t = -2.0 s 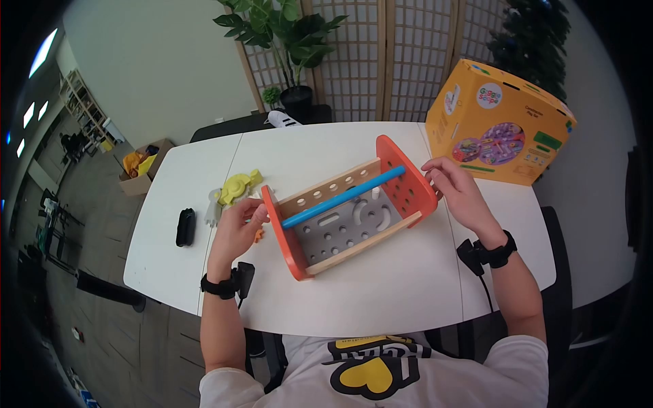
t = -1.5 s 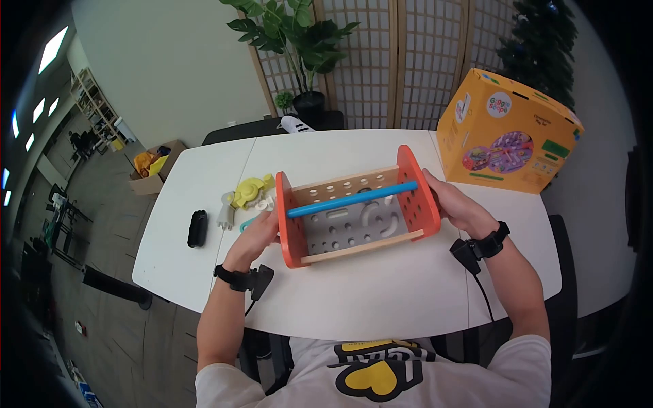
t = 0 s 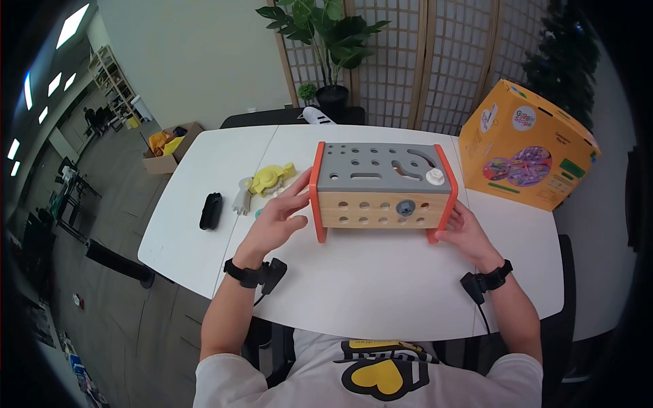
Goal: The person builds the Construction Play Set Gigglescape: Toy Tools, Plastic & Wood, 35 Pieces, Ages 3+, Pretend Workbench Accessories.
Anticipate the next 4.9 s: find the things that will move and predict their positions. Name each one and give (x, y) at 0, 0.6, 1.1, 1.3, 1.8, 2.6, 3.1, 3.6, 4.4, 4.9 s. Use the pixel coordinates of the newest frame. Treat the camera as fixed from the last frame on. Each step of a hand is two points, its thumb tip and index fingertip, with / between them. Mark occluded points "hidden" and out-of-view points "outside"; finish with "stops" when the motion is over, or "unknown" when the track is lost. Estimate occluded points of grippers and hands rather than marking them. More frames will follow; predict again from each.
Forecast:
orange toy gear: (283, 225) (283, 225) (283, 225) (278, 224) (286, 232) (267, 232) (346, 247) (367, 237) (374, 226) (366, 230)
white toy bolt: hidden hidden (255, 232) (252, 233) (246, 231) (267, 226) (344, 236) (367, 227) (367, 234) (367, 238)
left hand: (299, 225)/(324, 190) (260, 229)/(256, 217) (252, 238)/(250, 231) (251, 239)/(249, 232) (246, 237)/(244, 227) (271, 238)/(253, 220) (350, 261)/(335, 243) (369, 249)/(374, 195) (367, 233)/(380, 193) (293, 176)/(290, 159)
right hand: (434, 237)/(436, 204) (441, 238)/(452, 221) (295, 261)/(294, 249) (291, 244)/(290, 231) (294, 249)/(289, 239) (282, 237)/(286, 215) (349, 258)/(355, 242) (366, 246)/(373, 233) (381, 246)/(378, 219) (446, 207)/(441, 198)

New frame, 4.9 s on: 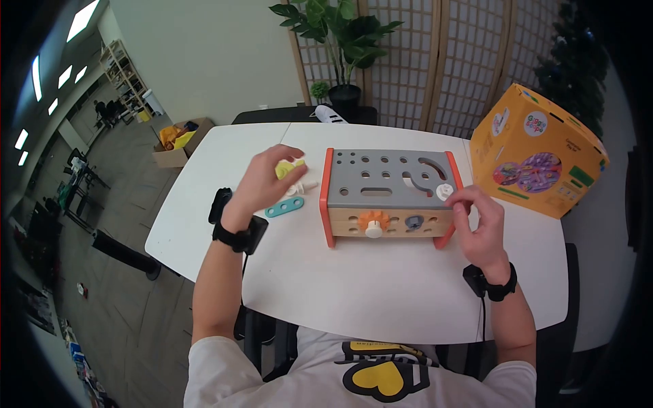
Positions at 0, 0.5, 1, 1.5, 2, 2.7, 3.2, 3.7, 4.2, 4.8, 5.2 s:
yellow toy saw with gray mount: (288, 168) (279, 173) (311, 130) (341, 159) (345, 141) stops
white toy bolt: (306, 187) (306, 187) (306, 187) (306, 187) (306, 187) (315, 193) (321, 195) (333, 191) (329, 188) (327, 187) (343, 203)
left hand: (304, 174)/(301, 156) (255, 179)/(257, 171) (312, 132)/(306, 104) (346, 163)/(337, 130) (309, 165)/(304, 133) (310, 201)/(310, 191) (316, 206)/(315, 195) (337, 197)/(330, 188) (330, 188)/(328, 186) (328, 185)/(327, 186) (330, 198)/(330, 200)
right hand: (456, 210)/(451, 201) (443, 195)/(440, 178) (446, 194)/(439, 179) unknown

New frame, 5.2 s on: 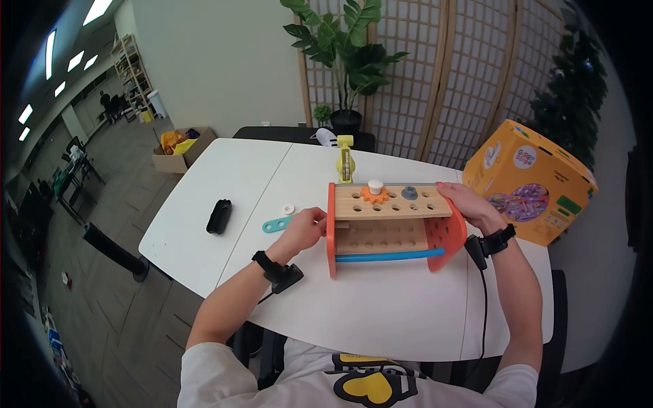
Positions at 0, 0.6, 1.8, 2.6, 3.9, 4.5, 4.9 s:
white toy nut: (289, 209) hidden (362, 239) (351, 232) stops
left hand: (327, 218)/(327, 220) (294, 210)/(292, 198) (319, 201)/(319, 200) (323, 233)/(329, 227) stops
right hand: (439, 184)/(430, 194) (447, 189)/(443, 183) (364, 245)/(363, 235) (355, 234)/(352, 230) stops

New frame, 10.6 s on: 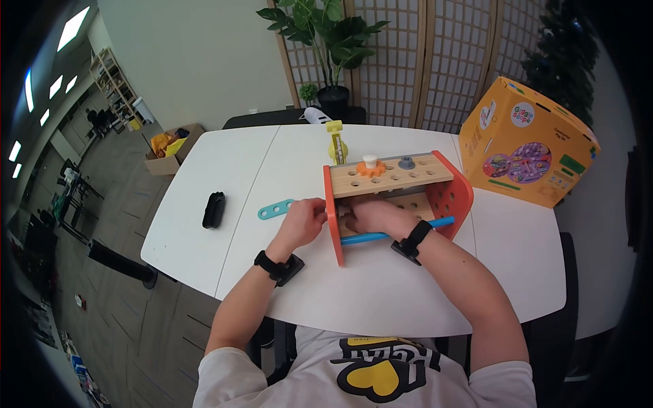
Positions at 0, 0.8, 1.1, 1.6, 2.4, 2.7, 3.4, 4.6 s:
wooden toy workbench with red ends: (394, 201) (394, 201) (394, 201) (394, 201) (395, 201) (392, 191) (391, 186) (394, 186)
teal three-hole strip: (276, 209) (276, 209) (276, 209) (276, 209) (276, 209) (276, 209) (276, 209) (349, 185)
left hand: (324, 215)/(328, 208) (322, 215)/(327, 208) (324, 213)/(327, 207) (324, 213)/(328, 209) (324, 174)/(334, 187) (319, 176)/(326, 174) (331, 225)/(333, 180) (328, 196)/(340, 174)
right hand: (353, 220)/(346, 209) (349, 217)/(341, 205) (346, 216)/(341, 205) (347, 215)/(343, 207) (460, 156)/(447, 170) (457, 169)/(444, 170) (450, 214)/(449, 182) (449, 211)/(450, 184)

